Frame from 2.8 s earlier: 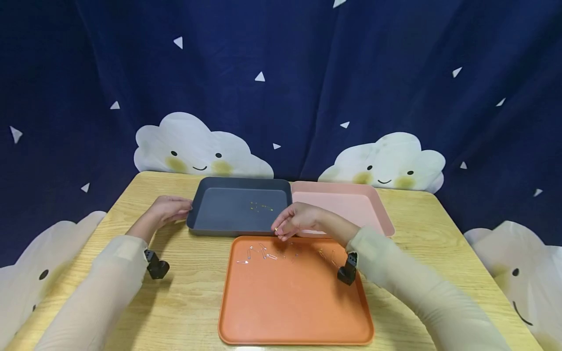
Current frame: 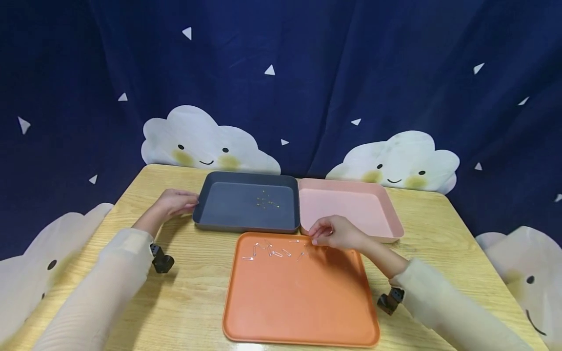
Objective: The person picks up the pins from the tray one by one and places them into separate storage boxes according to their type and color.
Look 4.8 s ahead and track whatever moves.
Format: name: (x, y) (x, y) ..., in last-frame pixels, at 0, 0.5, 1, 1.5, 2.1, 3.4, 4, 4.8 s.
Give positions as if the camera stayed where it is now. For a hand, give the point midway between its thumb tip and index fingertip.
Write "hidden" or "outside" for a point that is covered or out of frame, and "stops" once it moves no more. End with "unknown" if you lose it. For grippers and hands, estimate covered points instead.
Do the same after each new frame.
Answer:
gold paper clip: hidden hidden (318, 268) (313, 270) (308, 272) (289, 246) (278, 213) (266, 184)
right hand: (315, 240) (329, 259) (321, 269) (322, 269) (313, 270) (292, 240) (282, 213) (268, 187)

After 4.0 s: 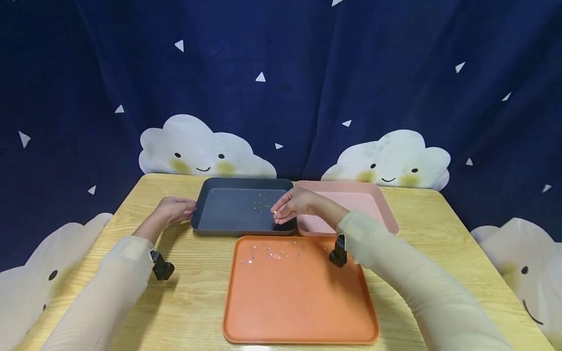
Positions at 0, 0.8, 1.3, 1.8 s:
gold paper clip: (274, 214) (262, 188) (266, 195) (257, 201)
right hand: (278, 214) (264, 190) (270, 195) (265, 195)

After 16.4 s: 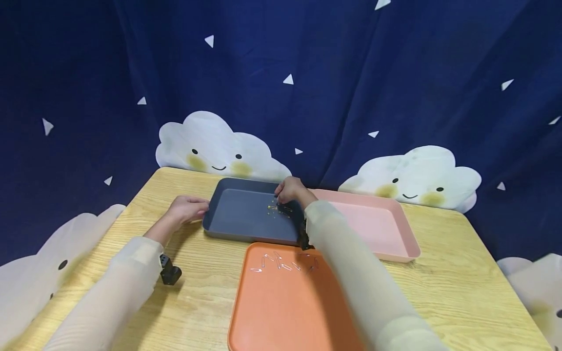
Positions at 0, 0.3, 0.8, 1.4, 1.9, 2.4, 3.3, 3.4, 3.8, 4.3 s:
gold paper clip: hidden hidden hidden hidden hidden (330, 277) (323, 283) (322, 285) (316, 282) (308, 260)
right hand: (280, 199) (284, 198) (301, 229) (346, 269) (349, 277) (335, 277) (328, 282) (327, 286) (323, 282) (314, 259)

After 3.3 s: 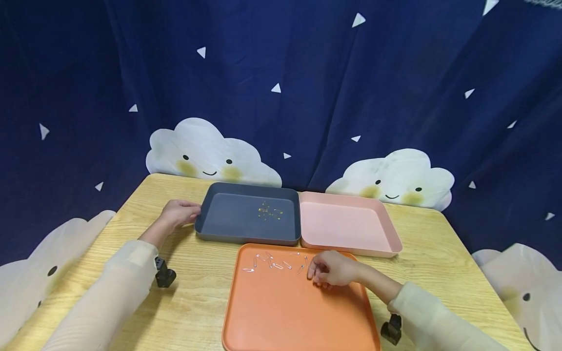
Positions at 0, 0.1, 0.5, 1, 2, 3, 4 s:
gold paper clip: (313, 279) (312, 281) (306, 279) (297, 257) (287, 219) (267, 202) (268, 214)
right hand: (317, 278) (317, 282) (313, 277) (303, 256) (291, 221) (271, 204) (274, 217)

